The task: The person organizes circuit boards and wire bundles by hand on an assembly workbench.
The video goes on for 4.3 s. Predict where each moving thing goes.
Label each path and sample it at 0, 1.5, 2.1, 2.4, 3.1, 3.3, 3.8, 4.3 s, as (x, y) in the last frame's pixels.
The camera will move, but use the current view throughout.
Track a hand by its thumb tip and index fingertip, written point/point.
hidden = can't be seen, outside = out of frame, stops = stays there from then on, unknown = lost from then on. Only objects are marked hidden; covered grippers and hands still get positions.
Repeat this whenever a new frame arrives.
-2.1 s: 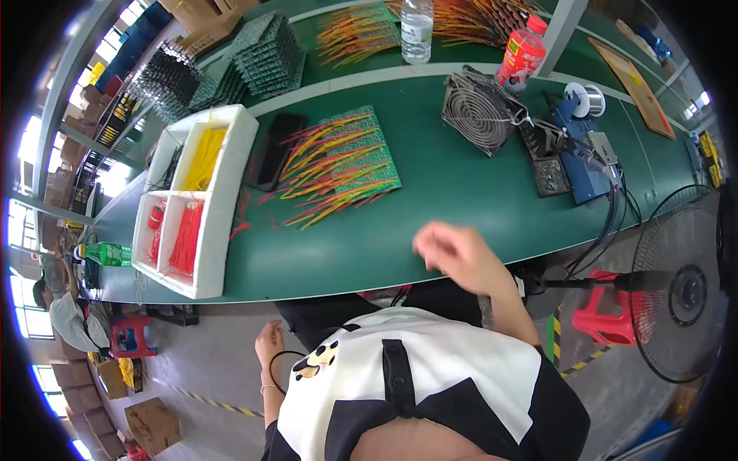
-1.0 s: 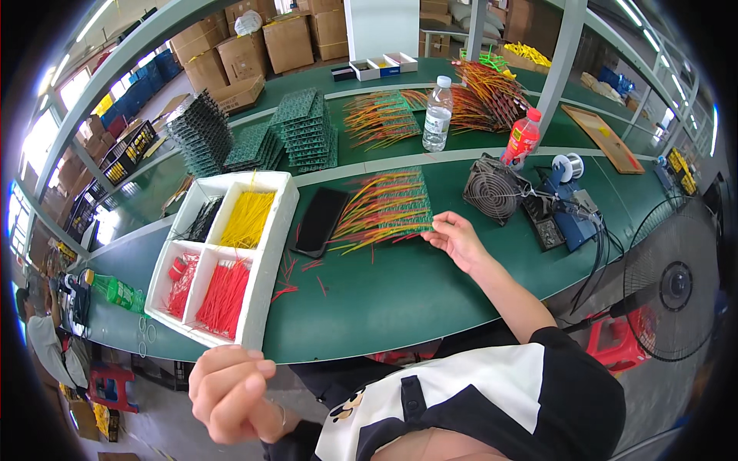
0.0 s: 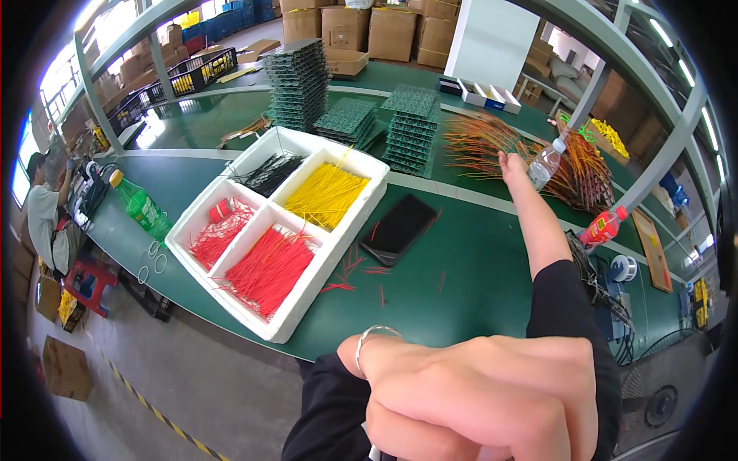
green circuit board panel: (413, 100) (417, 100) (448, 79) (483, 155) (493, 293) stops
left hand: (467, 455)/outside outside (224, 443)/(214, 452) (232, 449)/(199, 432) outside (444, 345)/(461, 344) (295, 296)/(280, 288) (297, 298)/(280, 301)
right hand: (506, 154)/(509, 151) (402, 113)/(417, 102) (461, 92)/(460, 84) (508, 190)/(505, 171) (489, 339)/(495, 318) (483, 345)/(490, 322) (472, 348)/(487, 314) (475, 346)/(487, 314)

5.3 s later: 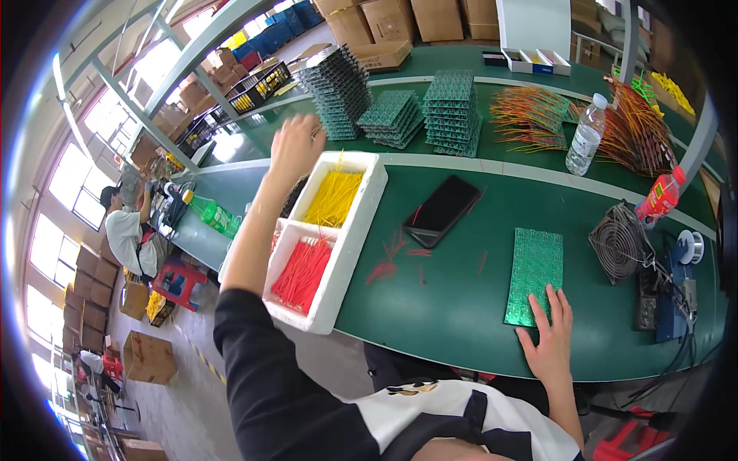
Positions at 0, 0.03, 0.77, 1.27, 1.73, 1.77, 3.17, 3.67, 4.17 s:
left hand: (322, 133)/(315, 123) (322, 124)/(315, 111) (329, 98)/(321, 77) (333, 104)/(322, 81) (335, 106)/(328, 83) (334, 106)/(328, 83) (331, 110)/(324, 93) (330, 108)/(326, 93) (330, 113)/(332, 103)
right hand: (520, 331)/(533, 296) (521, 332)/(534, 297) (525, 341)/(537, 308) (530, 340)/(540, 309) unknown

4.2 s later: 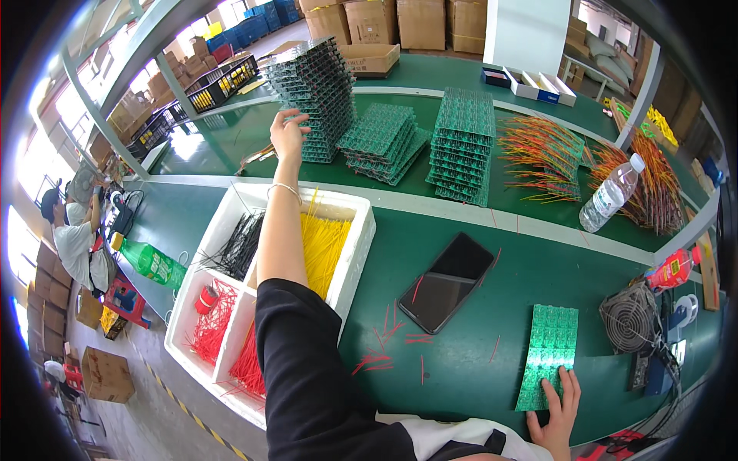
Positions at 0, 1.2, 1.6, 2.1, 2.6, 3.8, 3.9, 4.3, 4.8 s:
left hand: (293, 124)/(296, 110) (291, 130)/(300, 119) (291, 131)/(300, 122) (294, 138)/(304, 130) (297, 139)/(306, 138) (310, 151)/(312, 157) (311, 151)/(312, 156) (316, 163)/(314, 172) (327, 146)/(325, 153)

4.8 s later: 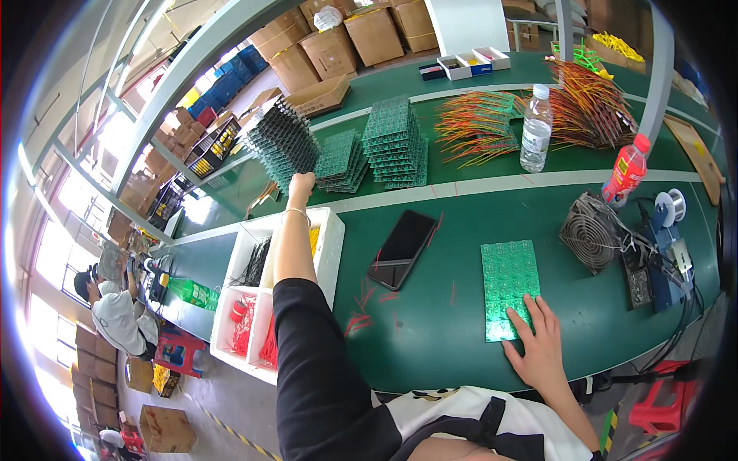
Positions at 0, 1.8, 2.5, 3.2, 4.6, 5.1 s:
left hand: (309, 179)/(310, 185) (314, 173)/(325, 175) (321, 175)/(330, 181) (322, 176)/(333, 183) (336, 147)/(345, 150) (379, 138)/(380, 135)

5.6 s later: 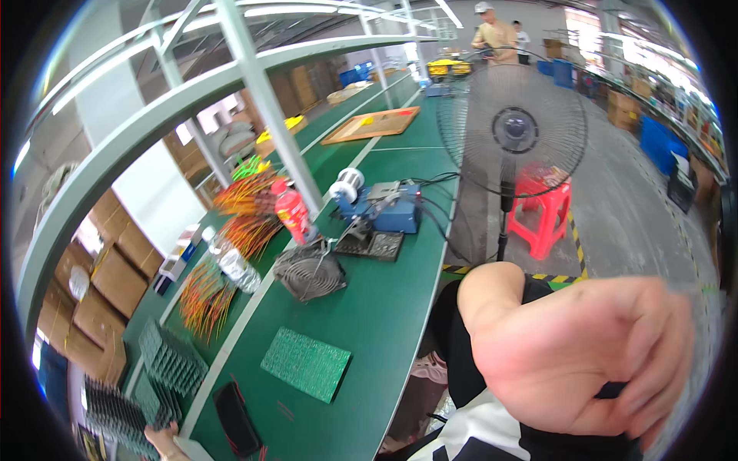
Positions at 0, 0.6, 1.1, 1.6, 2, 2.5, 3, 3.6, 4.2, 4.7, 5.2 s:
green circuit board panel: (152, 342) (152, 342) (152, 342) (151, 340) (150, 338) (129, 346) (143, 392) (144, 390) (144, 391) (144, 391) (128, 385)
left hand: (156, 396)/(150, 389) (149, 413)/(160, 419) (168, 373)/(151, 358) (174, 366)/(150, 366) (163, 332)/(139, 352) (143, 342)/(113, 362) (156, 395)/(133, 408) (163, 396)/(133, 407) (163, 401)/(133, 411) (160, 395)/(135, 414) (144, 388)/(119, 406)
right hand: (631, 444)/(623, 454) (310, 374)/(300, 381) (311, 363)/(302, 369) (307, 370)/(298, 373) (307, 374)/(300, 377) (307, 373)/(300, 376) (306, 373)/(301, 377) (308, 369)/(302, 374) stops

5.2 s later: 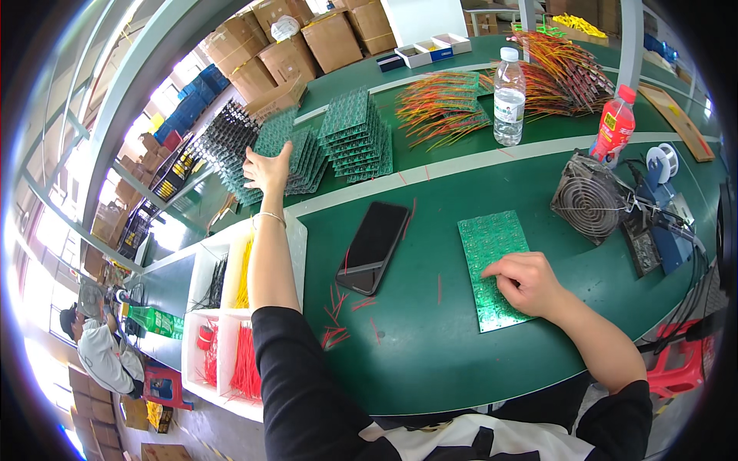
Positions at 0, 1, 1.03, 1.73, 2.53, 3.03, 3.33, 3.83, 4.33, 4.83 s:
green circuit board panel: (274, 135) (290, 154) stops
left hand: (291, 147)/(246, 150) (295, 154)/(277, 149) (292, 158)/(276, 154) (268, 182)/(269, 181) (258, 183)/(262, 179) (276, 185)/(273, 183) (278, 182)/(276, 184) (272, 183)/(273, 184) (267, 184)/(271, 183) (241, 178)/(218, 153)

